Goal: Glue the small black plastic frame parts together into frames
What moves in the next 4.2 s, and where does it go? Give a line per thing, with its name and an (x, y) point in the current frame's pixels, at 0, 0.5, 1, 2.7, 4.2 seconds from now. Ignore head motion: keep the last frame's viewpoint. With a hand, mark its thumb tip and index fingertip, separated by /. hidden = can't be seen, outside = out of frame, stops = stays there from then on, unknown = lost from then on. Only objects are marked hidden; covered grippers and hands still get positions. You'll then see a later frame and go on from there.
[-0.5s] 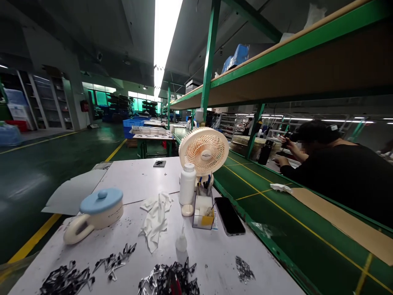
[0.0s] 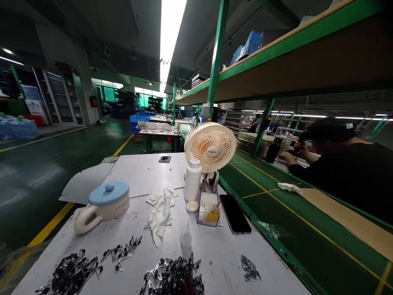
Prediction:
red utility knife: hidden outside (198, 291) (240, 254) (212, 293)

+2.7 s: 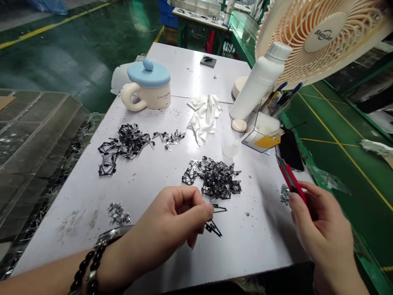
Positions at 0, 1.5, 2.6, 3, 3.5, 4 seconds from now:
red utility knife: (291, 181) (264, 198) (278, 209) (273, 209) (281, 208) (255, 251)
tiny silvery plastic piece: hidden (240, 243) (243, 251) (239, 249) (235, 240) hidden
left hand: (216, 207)/(200, 226) (228, 247)/(245, 238) (246, 255)/(244, 259) (244, 248)/(242, 259) (233, 241)/(234, 250) (214, 219)/(209, 221)
right hand: (288, 199)/(296, 184) (244, 240)/(236, 247) (245, 251)/(243, 251) (239, 248)/(238, 246) (235, 243)/(236, 242) (262, 279)/(262, 248)

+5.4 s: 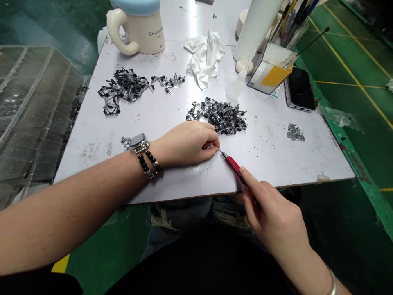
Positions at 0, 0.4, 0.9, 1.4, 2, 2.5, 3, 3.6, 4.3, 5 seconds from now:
red utility knife: (236, 168) (236, 168) (234, 163) (230, 164) (238, 170) (240, 182) (310, 122) (266, 111) (266, 101) (253, 60)
small translucent glue bottle: (235, 88) (235, 88) (235, 88) (235, 88) (235, 88) (235, 88) (235, 88) (235, 88) (235, 88) (249, 77)
tiny silvery plastic piece: (219, 150) (219, 150) (219, 150) (218, 151) (219, 139) (221, 128) (216, 118) hidden hidden hidden
left hand: (216, 148)/(216, 153) (215, 148)/(215, 153) (215, 148)/(214, 153) (215, 149)/(214, 154) (218, 147)/(216, 152) (218, 130)/(213, 135) (218, 119)/(211, 126) (219, 114)/(208, 124) (220, 115)/(208, 127) (191, 120)/(190, 127)
right hand: (246, 193)/(241, 168) (246, 192)/(240, 165) (254, 189)/(241, 160) (254, 195)/(237, 164) (251, 193)/(244, 168) (261, 203)/(244, 187) (283, 156)/(297, 128) (268, 132)/(270, 117) (273, 116)/(279, 123) (241, 73)/(248, 77)

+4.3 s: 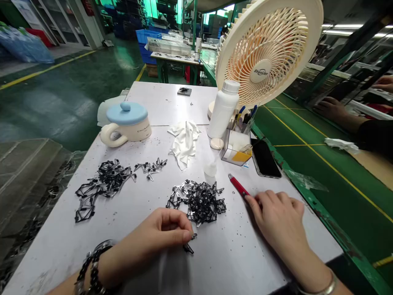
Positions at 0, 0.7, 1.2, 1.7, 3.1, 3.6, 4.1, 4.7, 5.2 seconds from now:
red utility knife: (240, 188) (240, 172) stops
small translucent glue bottle: (211, 171) (222, 167) (245, 167) (248, 173) (238, 217) (230, 188) (225, 173) (213, 167) (213, 167)
left hand: (197, 236)/(188, 242) (173, 221)/(173, 227) (187, 253)/(189, 235) (191, 248)/(188, 237) (190, 238)/(186, 230) (190, 237)/(186, 230) (196, 241)/(199, 227) unknown
right hand: (250, 198)/(258, 202) (215, 170)/(221, 169) (253, 158)/(246, 171) (247, 169)/(248, 183) (232, 223)/(236, 222) unknown

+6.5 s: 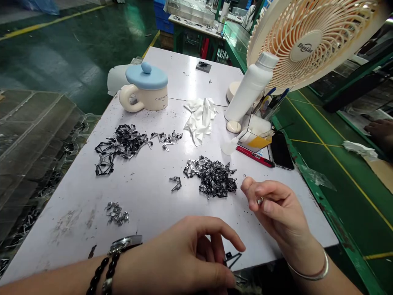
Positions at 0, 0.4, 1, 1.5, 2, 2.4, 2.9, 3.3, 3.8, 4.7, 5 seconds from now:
black angular plastic frame: (232, 260) (231, 257) (231, 255) (232, 255) (232, 254) (232, 254) (229, 245) (227, 242) (223, 230) (220, 226) (218, 227)
tiny silvery plastic piece: (260, 202) (255, 199) (258, 200) (269, 203) (256, 202) (252, 206) (242, 200) hidden hidden (225, 229) (222, 228)
left hand: (246, 289)/(245, 259) (245, 285)/(245, 257) (243, 283)/(242, 255) (243, 284)/(243, 255) (242, 281)/(242, 254) (241, 276)/(241, 250) (236, 262)/(237, 238) (235, 257)/(235, 234) (230, 242)/(232, 222) (231, 243)/(224, 218) (227, 245)/(225, 220)
right hand: (260, 205)/(262, 195) (256, 205)/(258, 196) (261, 203)/(258, 198) (272, 205)/(270, 204) (256, 210)/(259, 201) (249, 210)/(256, 203) (239, 204)/(244, 200) (239, 209)/(244, 208) (243, 212)/(239, 209) (227, 231)/(229, 229) (222, 229)/(225, 228)

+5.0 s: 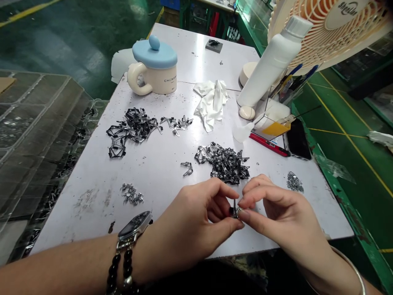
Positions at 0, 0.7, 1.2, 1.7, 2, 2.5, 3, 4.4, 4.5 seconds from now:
black angular plastic frame: (234, 210) (235, 212) (238, 216) (237, 217) (239, 221) (240, 223) (241, 225) (242, 238) (245, 240)
tiny silvery plastic piece: (238, 211) (239, 213) (240, 217) (239, 219) (242, 220) (241, 223) (243, 225) (245, 237) (248, 239)
left hand: (244, 227)/(241, 204) (248, 227)/(241, 209) (251, 236)/(243, 211) (251, 238)/(244, 215) (251, 237)/(244, 221) (250, 232)/(245, 225) (250, 235)/(246, 230) (240, 242)/(244, 243) (244, 243)/(244, 245)
right hand: (239, 212)/(242, 211) (238, 216)/(242, 214) (240, 215)/(243, 217) (239, 220)/(242, 219) (239, 222)/(252, 219) (240, 224)/(239, 214) (244, 226)/(244, 222) (245, 243)/(245, 234) (249, 244)/(247, 236)

